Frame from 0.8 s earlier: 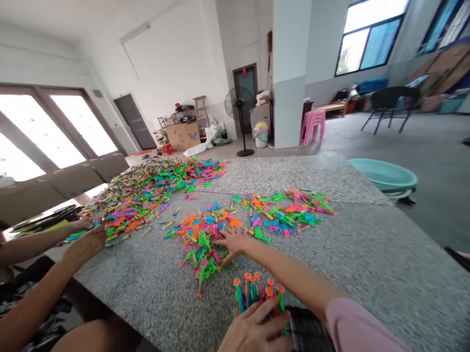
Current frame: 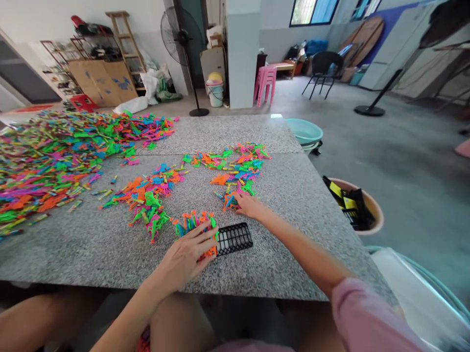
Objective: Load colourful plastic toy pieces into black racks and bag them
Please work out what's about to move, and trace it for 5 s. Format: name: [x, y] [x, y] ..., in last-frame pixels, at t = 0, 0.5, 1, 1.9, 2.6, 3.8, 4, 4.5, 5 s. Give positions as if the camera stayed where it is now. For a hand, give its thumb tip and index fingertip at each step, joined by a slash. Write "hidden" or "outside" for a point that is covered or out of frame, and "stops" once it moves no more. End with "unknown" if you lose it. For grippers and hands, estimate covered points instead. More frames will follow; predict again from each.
pink and green plastic toy guns: hidden [262, 217] [239, 233] [216, 243] hidden hidden hidden hidden hidden
blue and green plastic toy guns: hidden hidden hidden hidden hidden hidden [240, 192] [246, 227] [223, 245]
left hand: [212, 254]/[217, 250] [215, 258]/[220, 242] [216, 254]/[217, 246] [216, 255]/[220, 228] [210, 256]/[212, 242] [211, 253]/[217, 246] [212, 252]/[217, 245] [212, 254]/[217, 247] [210, 252]/[220, 233]
right hand: [239, 214]/[234, 200] [278, 213]/[274, 214] [232, 249]/[232, 239] [219, 253]/[218, 245] [230, 201]/[229, 203] [218, 195]/[211, 189] [235, 199]/[232, 195] [243, 245]/[242, 243] [220, 253]/[219, 250]

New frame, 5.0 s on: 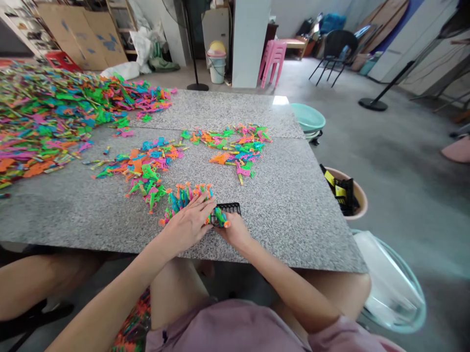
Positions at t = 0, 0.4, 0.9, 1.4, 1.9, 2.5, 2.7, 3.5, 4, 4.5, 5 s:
pink and green plastic toy guns: [243, 171] [243, 171] [239, 187] [221, 196] [214, 191] hidden hidden hidden hidden hidden hidden
green plastic toy guns: hidden hidden [249, 166] [249, 166] [249, 166] [243, 182] [246, 187] [215, 215] stops
orange plastic toy guns: [220, 158] [220, 158] [220, 158] [220, 158] [220, 158] [220, 158] [220, 158] [220, 158] [220, 158] [220, 158] [242, 176]
left hand: [208, 222]/[219, 205] [213, 221]/[218, 211] [210, 222]/[215, 214] [212, 221]/[217, 212] [214, 221]/[221, 213] [214, 219]/[219, 212] [215, 218]/[219, 214] [209, 220]/[218, 197] [210, 221]/[221, 204] [216, 217]/[220, 214] [215, 217]/[219, 211]
right hand: [217, 225]/[215, 223] [225, 210]/[224, 203] [235, 204]/[235, 204] [216, 204]/[214, 199] [212, 203]/[208, 198] [242, 185]/[238, 184] [245, 177]/[242, 181] [221, 222]/[216, 218] [219, 220]/[216, 217] [232, 187]/[228, 180] [228, 189]/[230, 183]

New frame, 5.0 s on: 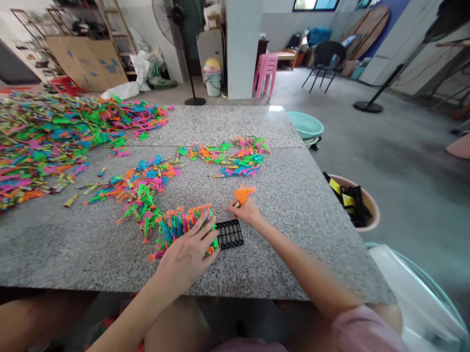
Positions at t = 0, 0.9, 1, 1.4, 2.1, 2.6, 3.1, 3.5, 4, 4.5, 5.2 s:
orange plastic toy guns: [243, 195] [222, 218] [222, 219] [217, 219] [218, 214] [218, 214] hidden hidden hidden hidden hidden
pink and blue plastic toy guns: [228, 172] [228, 172] [228, 172] [228, 172] [229, 192] [243, 231] [229, 237] [225, 235] stops
left hand: [215, 246]/[219, 238] [215, 246]/[217, 235] [214, 245]/[219, 230] [214, 244]/[223, 230] [215, 243]/[224, 228] [215, 246]/[226, 229] [212, 245]/[225, 224] [215, 248]/[226, 223] [212, 243]/[218, 219] [213, 245]/[218, 220] [214, 245]/[220, 236]
right hand: [229, 207]/[230, 201] [217, 224]/[215, 222] [216, 223]/[215, 222] [220, 218]/[213, 210] [236, 198]/[237, 196] [232, 241]/[234, 234] [227, 246]/[226, 240] [220, 245]/[221, 234] [224, 244]/[221, 238] [224, 244]/[219, 240] [225, 248]/[222, 241]

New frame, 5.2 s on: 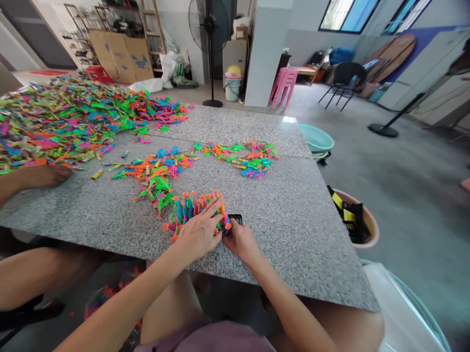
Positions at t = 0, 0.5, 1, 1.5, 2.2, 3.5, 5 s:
right hand: [226, 236]/[225, 229] [227, 239]/[223, 234] [228, 239]/[224, 236] [229, 240]/[225, 236] [227, 238]/[226, 239] [227, 238]/[227, 240] [265, 205]/[273, 202]

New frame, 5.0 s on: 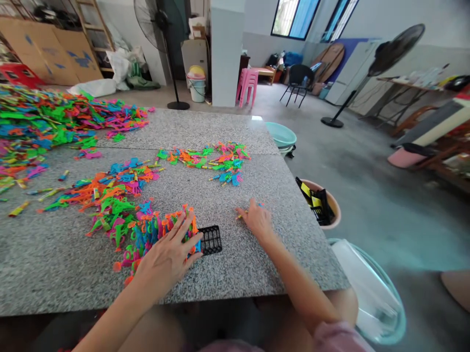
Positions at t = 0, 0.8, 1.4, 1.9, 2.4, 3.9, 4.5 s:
pink and blue plastic toy guns: [259, 206] [274, 220] [207, 223] [197, 224] hidden hidden hidden
blue plastic toy guns: [234, 179] [234, 179] [234, 179] [234, 179] [234, 195] [199, 242] [197, 244]
green and blue plastic toy guns: [223, 178] [223, 178] [223, 178] [223, 178] [223, 178] [223, 178] [216, 210]
left hand: [197, 249]/[201, 236] [199, 249]/[201, 238] [199, 251]/[202, 237] [197, 250]/[204, 239] [197, 251]/[205, 237] [201, 252]/[204, 225] [200, 252]/[199, 242]
right hand: [241, 210]/[249, 205] [274, 230]/[274, 226] [202, 227]/[198, 218] [199, 226]/[193, 219] [236, 210]/[236, 209] [203, 250]/[201, 243] [228, 217]/[229, 210]

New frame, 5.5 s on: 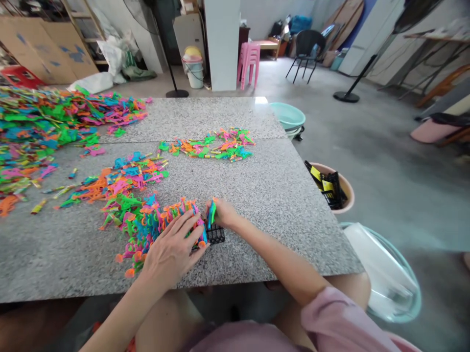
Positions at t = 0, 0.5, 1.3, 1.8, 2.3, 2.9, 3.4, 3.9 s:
green and blue plastic toy guns: [212, 213] [202, 215] hidden hidden hidden hidden hidden hidden
green plastic toy guns: hidden hidden [242, 161] [232, 187] [218, 223] [204, 232] [201, 232] hidden
left hand: [203, 240]/[204, 228] [202, 237]/[209, 221] [200, 238]/[207, 222] [202, 239]/[207, 227] [203, 239]/[207, 223] [207, 241]/[206, 220] [199, 238]/[204, 229] [209, 233]/[206, 218]
right hand: [206, 218]/[205, 216] [208, 215]/[201, 211] [243, 187]/[231, 181] unknown

